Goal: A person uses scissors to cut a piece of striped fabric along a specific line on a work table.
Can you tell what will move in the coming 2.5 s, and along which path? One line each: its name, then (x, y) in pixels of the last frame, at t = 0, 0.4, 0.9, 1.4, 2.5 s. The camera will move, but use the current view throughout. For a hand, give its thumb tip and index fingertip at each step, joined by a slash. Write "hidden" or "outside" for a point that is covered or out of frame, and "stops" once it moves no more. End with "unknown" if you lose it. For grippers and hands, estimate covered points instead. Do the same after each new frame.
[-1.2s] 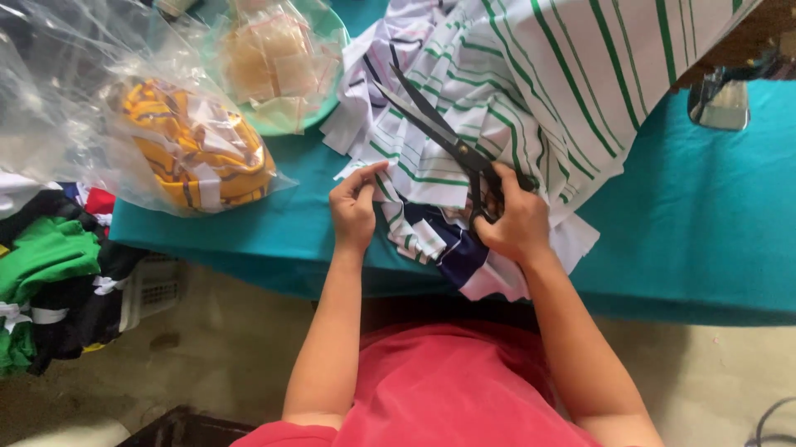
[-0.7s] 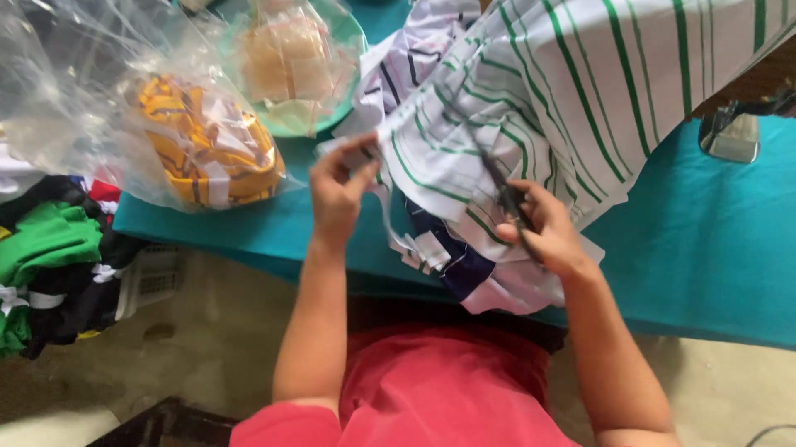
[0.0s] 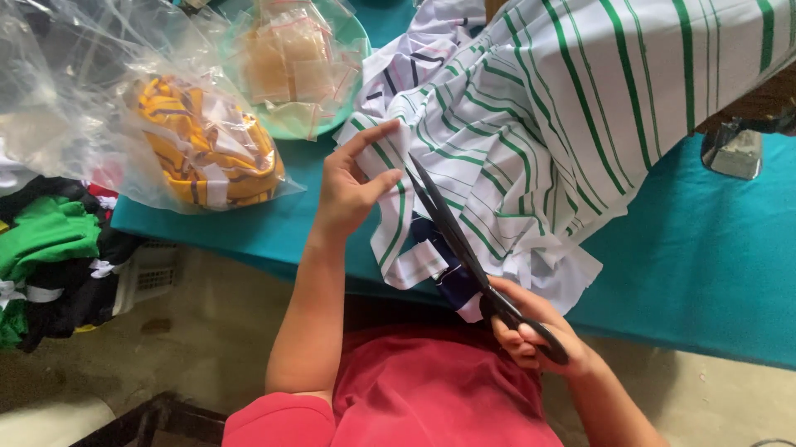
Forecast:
large black scissors: (473, 267) (466, 261) (457, 255) stops
left hand: (401, 172)/(399, 128) (414, 186)/(401, 121) (436, 205)/(415, 121) (434, 216)/(411, 122) (399, 175)/(411, 153)
right hand: (521, 330)/(480, 280) (523, 329)/(476, 287) (478, 332)/(461, 272) (471, 337)/(463, 274) (472, 338)/(457, 272)

